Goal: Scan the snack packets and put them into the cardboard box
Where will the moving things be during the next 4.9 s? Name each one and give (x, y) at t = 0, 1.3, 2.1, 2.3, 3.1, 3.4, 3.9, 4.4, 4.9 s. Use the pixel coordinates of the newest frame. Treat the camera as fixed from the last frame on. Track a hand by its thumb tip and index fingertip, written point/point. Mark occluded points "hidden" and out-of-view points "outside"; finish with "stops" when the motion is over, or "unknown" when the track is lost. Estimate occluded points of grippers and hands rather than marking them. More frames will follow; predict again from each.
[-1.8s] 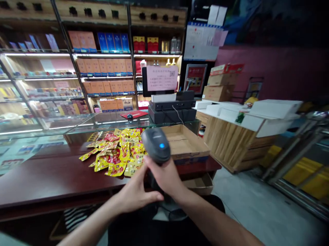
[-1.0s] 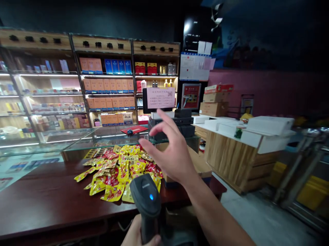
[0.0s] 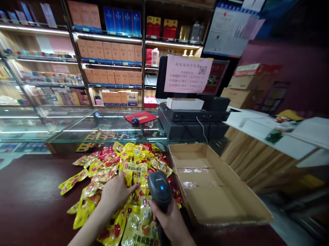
dark gray barcode scanner: (160, 196) (172, 192) (171, 194) (170, 194) (202, 187) (246, 195) (229, 194) (159, 182) (156, 177)
small yellow snack packet: (138, 152) (149, 160) (150, 163) (150, 163) (170, 170) (202, 173) (204, 179) (206, 186) (206, 186)
left hand: (134, 182)/(123, 181) (159, 170)/(156, 172) (158, 173)/(156, 175) (158, 173)/(156, 174) (169, 159)/(170, 167) (197, 157)/(204, 169) (179, 154)/(182, 163) (124, 162)/(131, 163) (129, 171)/(130, 160)
right hand: (151, 201)/(152, 199) (162, 187)/(163, 193) (160, 189)/(162, 196) (160, 189)/(162, 196) (192, 175)/(188, 170) (234, 180)/(231, 177) (219, 182)/(215, 178) (153, 173)/(153, 171) (149, 170)/(150, 166)

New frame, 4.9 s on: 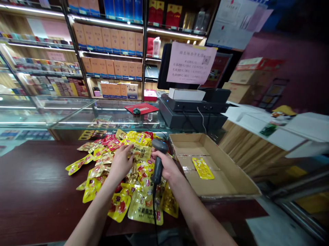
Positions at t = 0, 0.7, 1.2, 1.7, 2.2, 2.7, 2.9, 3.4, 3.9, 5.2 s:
dark gray barcode scanner: (158, 159) (174, 155) (174, 162) (170, 164) (170, 164) (170, 164) (176, 162) (218, 159) (247, 165) (189, 222)
small gold snack packet: (141, 154) (155, 145) (158, 143) (159, 143) (159, 143) (159, 143) (157, 147) (184, 149) (215, 169) (215, 169)
yellow snack packet: (171, 202) (171, 202) (171, 202) (171, 202) (171, 202) (171, 202) (171, 202) (171, 202) (171, 202) (168, 195)
left hand: (133, 154)/(134, 144) (157, 148)/(159, 153) (161, 150)/(161, 150) (162, 152)/(162, 150) (162, 152)/(162, 150) (161, 153)/(162, 151) (160, 153)/(161, 151) (188, 137)/(192, 147) (205, 136)/(204, 145) (170, 197)/(169, 184)
right hand: (153, 152)/(153, 149) (167, 151)/(167, 147) (165, 158)/(164, 162) (160, 162)/(161, 167) (160, 162)/(162, 167) (161, 161)/(161, 166) (167, 158)/(167, 153) (208, 150)/(206, 148) (238, 154)/(237, 151) (179, 218)/(179, 203)

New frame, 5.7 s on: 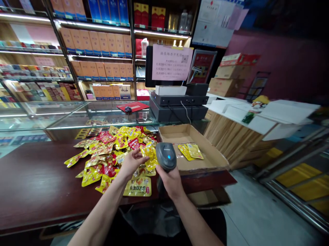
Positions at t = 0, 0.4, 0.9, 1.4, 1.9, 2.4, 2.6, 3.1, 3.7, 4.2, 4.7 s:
dark gray barcode scanner: (166, 164) (153, 153) (149, 157) (150, 157) (170, 143) (200, 131) (198, 134) (166, 158) (161, 173) (152, 151) (149, 147)
yellow snack packet: (150, 154) (140, 140) (139, 140) (141, 140) (150, 144) (177, 139) (170, 138) stops
large gold snack packet: (142, 168) (142, 168) (142, 168) (142, 168) (142, 168) (142, 168) (142, 168) (142, 168) (142, 168) (138, 161) (139, 150)
left hand: (150, 158)/(146, 150) (142, 141)/(139, 135) (141, 142)/(138, 137) (142, 143)/(141, 138) (150, 139)/(149, 137) (174, 119)/(178, 126) (169, 120)/(172, 126) (136, 138)/(140, 144) (126, 157)/(131, 164) (145, 158)/(146, 147) (146, 150)/(147, 145)
right hand: (156, 164)/(159, 157) (144, 154)/(144, 151) (141, 157)/(142, 163) (142, 157)/(144, 163) (163, 139)/(162, 137) (193, 126)/(194, 125) (192, 128)/(192, 127) (158, 153)/(157, 150) (154, 169)/(154, 165) (146, 149)/(145, 146) (144, 145)/(141, 144)

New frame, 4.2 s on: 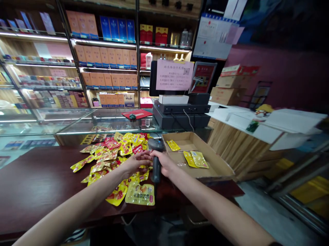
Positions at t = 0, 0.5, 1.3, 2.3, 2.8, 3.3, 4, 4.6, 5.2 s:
dark gray barcode scanner: (156, 157) (154, 154) (153, 154) (158, 154) (189, 152) (180, 162) (167, 176) (166, 185) (160, 176)
large gold snack packet: (142, 167) (143, 156) (142, 141) (143, 145) (168, 149) (197, 162) (197, 166) stops
large gold snack packet: (140, 194) (140, 194) (140, 194) (140, 194) (140, 194) (140, 194) (140, 194) (144, 192) (143, 174)
left hand: (150, 164)/(150, 154) (151, 157)/(151, 152) (145, 146)/(143, 142) (147, 148)/(144, 146) (164, 136)/(169, 146) (180, 137)/(183, 148) (136, 154)/(143, 163) (143, 205)/(148, 184) (145, 169)/(147, 168)
right hand: (151, 155)/(150, 152) (149, 152)/(146, 150) (145, 154)/(146, 156) (150, 153)/(151, 153) (182, 147)/(181, 146) unknown

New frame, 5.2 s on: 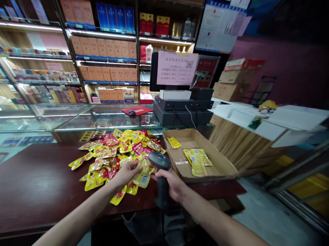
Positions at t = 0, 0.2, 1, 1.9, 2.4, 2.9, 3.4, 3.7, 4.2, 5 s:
dark gray barcode scanner: (161, 176) (161, 168) (159, 172) (159, 172) (166, 159) (211, 142) (187, 151) (172, 156) (151, 180) (151, 173)
large gold snack packet: (143, 172) (146, 171) (144, 149) (145, 149) (148, 152) (190, 139) (198, 156) stops
yellow and red snack packet: hidden (132, 183) (132, 183) (132, 183) (132, 183) (132, 183) (132, 183) (132, 183) (132, 183) (133, 172)
left hand: (145, 168)/(148, 166) (146, 164)/(146, 165) (146, 147)/(141, 147) (146, 148)/(141, 147) (151, 148)/(149, 148) (183, 120)/(191, 135) (177, 121)/(182, 133) (145, 130)/(153, 140) (116, 159)/(126, 166) (139, 174)/(139, 160)
right hand: (156, 174)/(152, 166) (155, 167)/(152, 160) (151, 168)/(151, 169) (151, 169)/(152, 171) (159, 156)/(159, 151) (205, 136)/(205, 134) unknown

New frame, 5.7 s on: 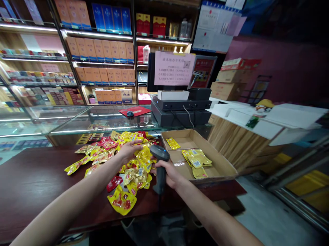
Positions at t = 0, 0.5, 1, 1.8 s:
dark gray barcode scanner: (160, 166) (163, 164) (157, 173) (156, 173)
yellow and red snack packet: (144, 154) (148, 149) (146, 145) (146, 146)
left hand: (145, 147)/(143, 141) (149, 149)/(146, 148) (146, 144)/(143, 145) (147, 144)/(144, 146)
right hand: (156, 164)/(153, 157) (157, 163)/(156, 156) (147, 173)/(148, 176) (147, 173)/(148, 177)

